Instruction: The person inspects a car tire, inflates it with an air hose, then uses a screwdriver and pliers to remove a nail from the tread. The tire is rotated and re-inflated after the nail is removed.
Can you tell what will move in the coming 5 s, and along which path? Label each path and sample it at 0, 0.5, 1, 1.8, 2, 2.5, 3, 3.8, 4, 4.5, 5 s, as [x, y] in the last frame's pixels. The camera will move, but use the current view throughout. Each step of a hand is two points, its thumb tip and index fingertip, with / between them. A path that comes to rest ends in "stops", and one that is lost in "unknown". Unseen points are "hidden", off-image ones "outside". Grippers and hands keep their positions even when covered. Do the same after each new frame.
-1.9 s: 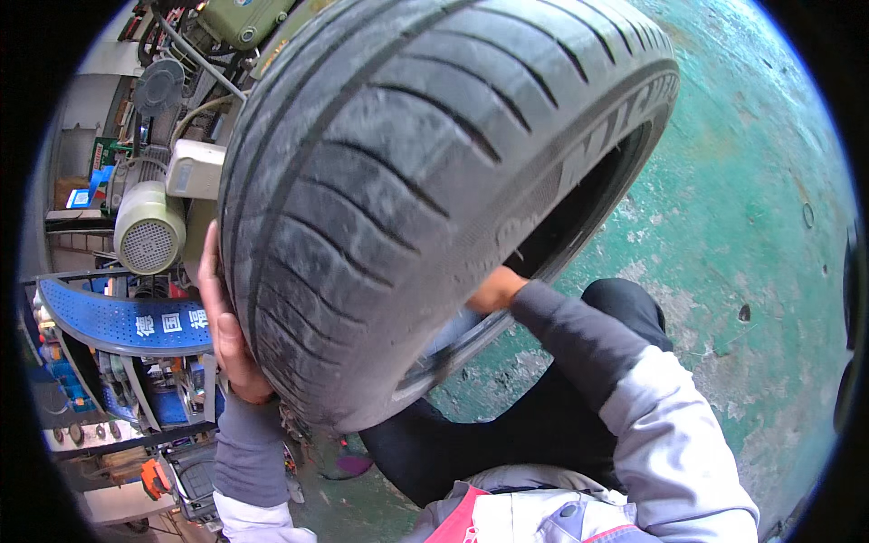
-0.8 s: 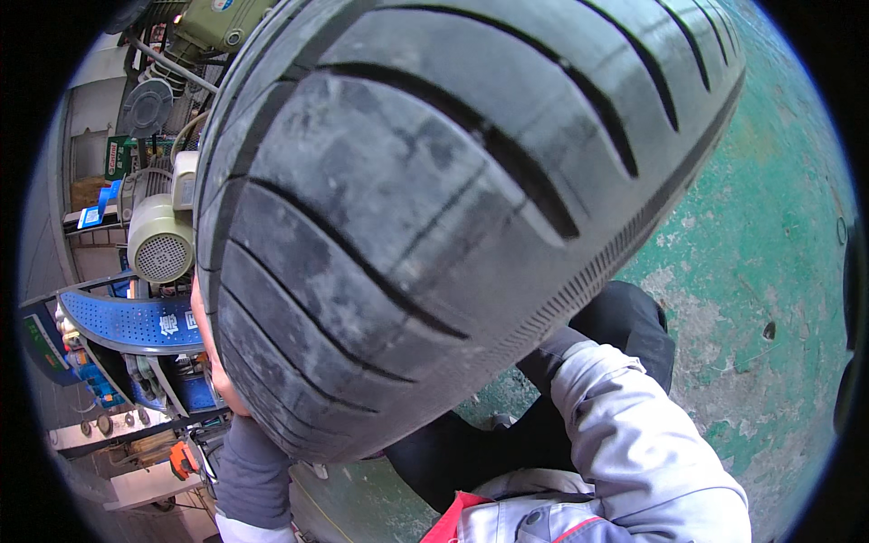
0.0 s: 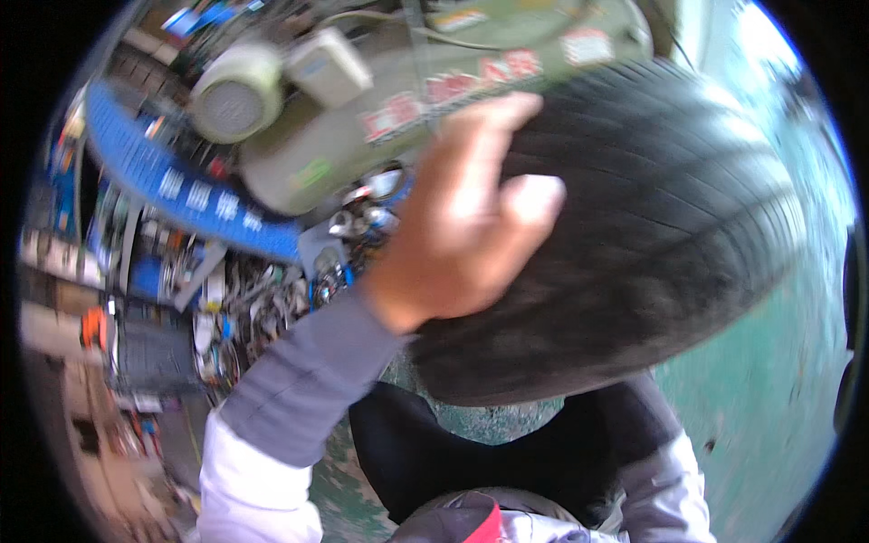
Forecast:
black Michelin car tire: [604, 238] [602, 255] [627, 272] [685, 281] hidden hidden hidden [626, 266] [604, 265] [605, 253] [601, 235]
gray air hose: hidden [386, 228] [386, 228] [425, 304] [429, 322] [428, 349] [440, 351] [437, 260] [449, 250] [440, 268] [394, 276]
pneumatic die grinder: hidden [361, 272] [361, 272] [381, 313] [471, 289] stops
left hand: [535, 202]/[516, 115] [338, 235]/[345, 219] [372, 380]/[372, 381] [419, 322]/[419, 331] [451, 335]/[458, 346] [381, 406]/[374, 406] [396, 415]/[393, 408] [445, 352]/[449, 346] [474, 321]/[466, 338] [409, 360]/[411, 376] [251, 414]/[271, 420]
right hand: [538, 329]/[541, 313] [690, 240]/[717, 152] [725, 231]/[744, 151] [822, 243]/[819, 214] unknown

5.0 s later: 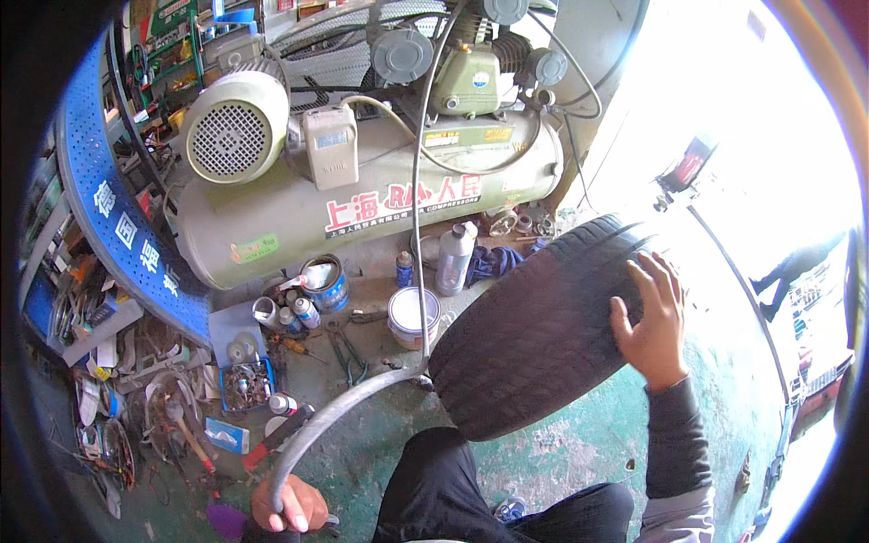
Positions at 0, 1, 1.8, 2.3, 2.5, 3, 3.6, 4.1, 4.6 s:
gray air hose: [418, 364] [717, 291] [627, 406] [631, 405] [623, 405] [598, 471] [492, 262] [612, 454] [617, 416]
pneumatic die grinder: [405, 372] [405, 372] [405, 372] [405, 372] [405, 372] [405, 372] [403, 367] [390, 416] [418, 471]
left hand: [265, 526]/[300, 527] [372, 478]/[352, 480] [601, 462]/[603, 450] [573, 497]/[576, 487] [470, 352]/[460, 299] [366, 409]/[361, 408] [411, 385]/[414, 371] [390, 422]/[386, 407] [399, 483]/[393, 465]
right hand: [624, 300]/[634, 263] [749, 224]/[764, 210] [609, 458]/[644, 429] [580, 461]/[580, 452] [507, 487]/[513, 480] [495, 488]/[494, 467] [524, 490]/[523, 469] [546, 474]/[540, 458] [493, 474]/[491, 461]

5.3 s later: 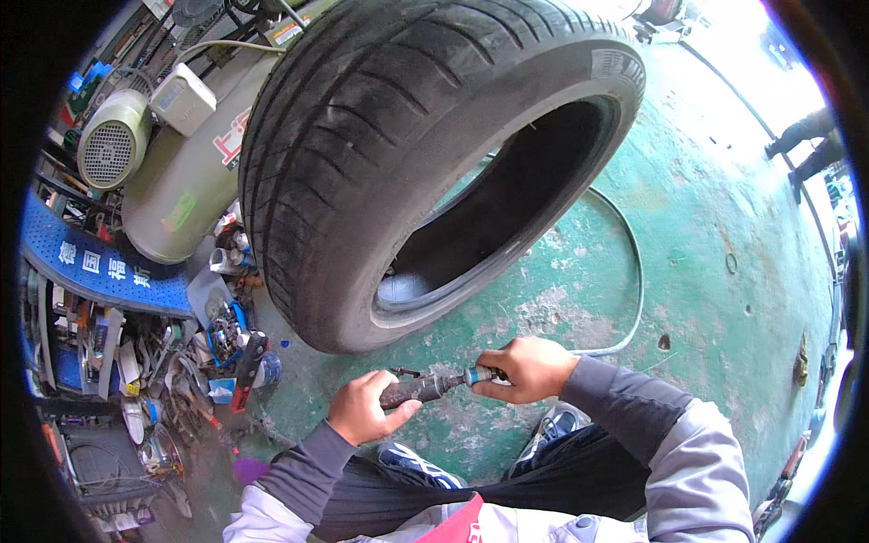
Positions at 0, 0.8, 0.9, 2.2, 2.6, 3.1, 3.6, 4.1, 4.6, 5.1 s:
black Michelin car tire: [434, 170] [434, 170] [434, 170] [434, 170] [439, 151] [496, 159] [516, 160] [512, 144] [481, 139] [466, 145]
gray air hose: [639, 271] [646, 263] [649, 264] [663, 261] [673, 283] stops
pneumatic die grinder: [414, 390] [427, 373] [428, 371] [502, 380] [501, 410] stops
left hand: [420, 408]/[395, 390] [442, 386]/[403, 380] [442, 382]/[406, 380] [508, 393]/[492, 367] [231, 174]/[216, 123] [391, 42]/[368, 14] outside outside/[600, 2] outside outside
right hand: [479, 392]/[489, 373] [554, 342]/[566, 325] [568, 327]/[583, 314] [554, 303]/[564, 290] [437, 325]/[434, 286] [445, 323]/[443, 289] [491, 225]/[490, 219] [463, 235]/[463, 237] [497, 218]/[492, 228] [586, 282]/[594, 300]

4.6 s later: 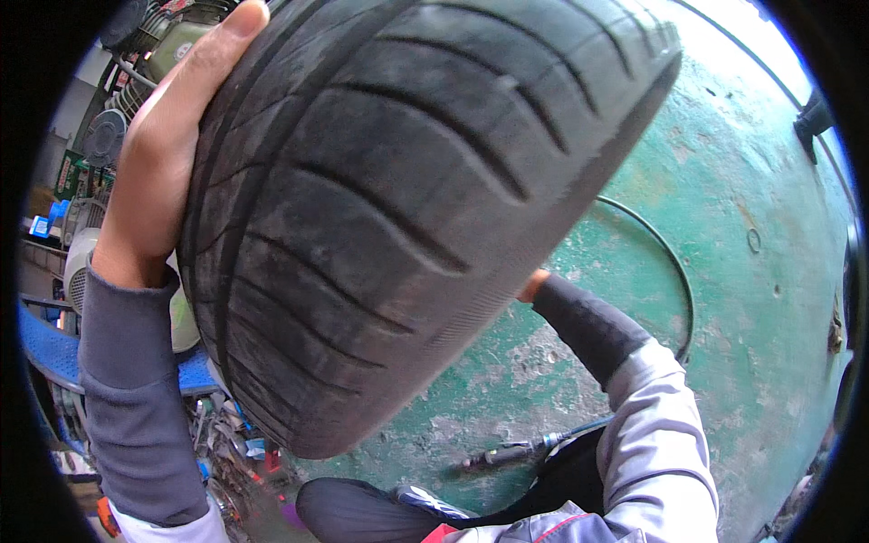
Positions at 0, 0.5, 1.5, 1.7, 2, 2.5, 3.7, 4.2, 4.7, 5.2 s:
black Michelin car tire: [414, 197] [401, 204] [383, 231] [364, 245] [339, 255] [298, 290] [291, 282] [302, 276] [301, 262] [307, 260]
gray air hose: [683, 278] [683, 278] [689, 287] [687, 272] [630, 263] [590, 289] [620, 238] [580, 332] [579, 327] [596, 318]
pneumatic die grinder: [505, 456] [505, 456] [504, 445] [493, 424] [366, 405] [325, 385] [263, 408] [344, 357] [357, 354] [353, 359]
left hand: [202, 93]/[238, 16] [163, 87]/[228, 58] [122, 247]/[160, 184] [133, 326]/[158, 268] [163, 352]/[166, 316] [147, 462]/[108, 296] [110, 354]/[123, 260] [114, 342]/[124, 239] [107, 324]/[129, 215] [112, 329]/[135, 202]
right hand: [464, 271]/[463, 279] [585, 306]/[600, 321] [547, 434]/[551, 416] [548, 388]/[554, 361] [453, 330]/[455, 295] [380, 339]/[386, 312] [482, 274]/[496, 271] [367, 342]/[359, 329] [373, 337]/[374, 332] [382, 351]/[371, 340]

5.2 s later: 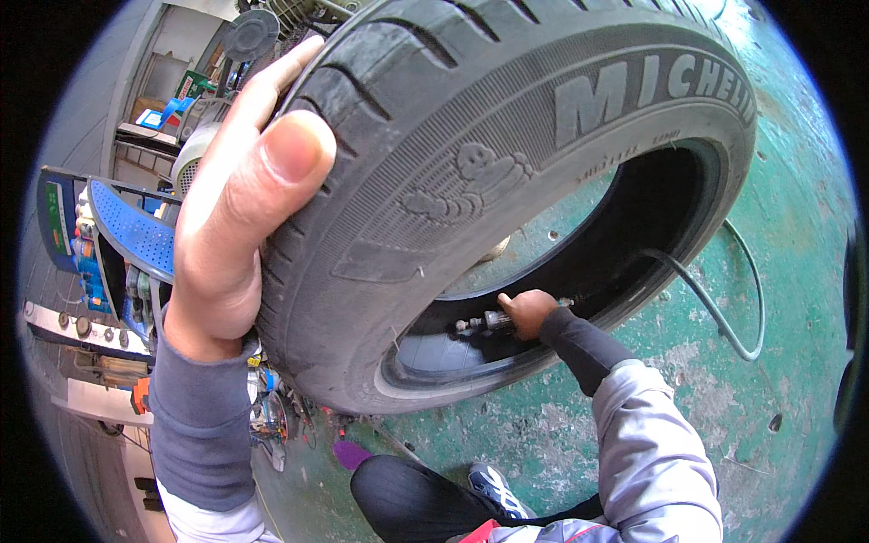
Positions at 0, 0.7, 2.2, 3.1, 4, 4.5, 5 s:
black Michelin car tire: [496, 197] [499, 211] [568, 250] [553, 252] [539, 248] [540, 238] [543, 227]
gray air hose: [740, 350] [722, 361] [751, 373] [745, 374] [733, 375] stops
pneumatic die grinder: [497, 319] [490, 320] [497, 339] [499, 340] [499, 336] [514, 337] [524, 328]
left hand: [274, 143]/[328, 50] [283, 177]/[329, 45] [527, 211]/[398, 9] [486, 160]/[404, 23] [334, 74]/[395, 23] [284, 87]/[366, 20] [320, 67]/[347, 25]
right hand: [517, 320]/[509, 305] [503, 330]/[498, 325] [506, 335]/[488, 316] [507, 341]/[493, 323] [504, 337]/[494, 315] [515, 320]/[504, 307] [504, 321]/[485, 299]

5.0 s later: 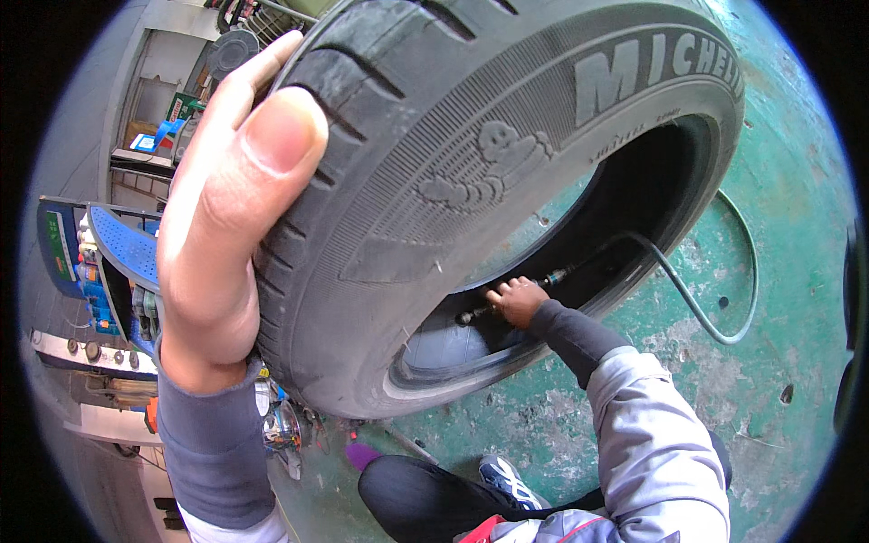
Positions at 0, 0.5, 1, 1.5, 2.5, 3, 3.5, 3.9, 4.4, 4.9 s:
black Michelin car tire: [489, 197] [478, 204] [477, 205] [471, 198] [482, 194] [478, 197] [484, 200] [466, 209] [450, 211] [434, 216]
gray air hose: [722, 339] [714, 344] [714, 344] [715, 339] [733, 300] [716, 324] [722, 316] [711, 315] [692, 319] [709, 289]
pneumatic die grinder: [500, 304] [501, 299] [501, 299] [495, 302] [503, 293] [508, 293] [520, 294] [505, 301] [480, 300] [444, 372]
left hand: [253, 88]/[302, 42] [256, 116]/[293, 52] [257, 179]/[290, 56] [257, 139]/[292, 51] [246, 96]/[295, 48] [219, 112]/[280, 62] [188, 156]/[274, 84] [181, 185]/[241, 117] [177, 200]/[243, 128] [190, 174]/[253, 106]
right hand: [503, 311]/[483, 290] [477, 352]/[450, 336] [488, 341]/[474, 329] [524, 301]/[522, 288] [521, 307]/[509, 304] [519, 309]/[511, 303] [519, 313]/[509, 298] [509, 324]/[498, 306] [507, 323]/[496, 303] [511, 395]/[483, 372]

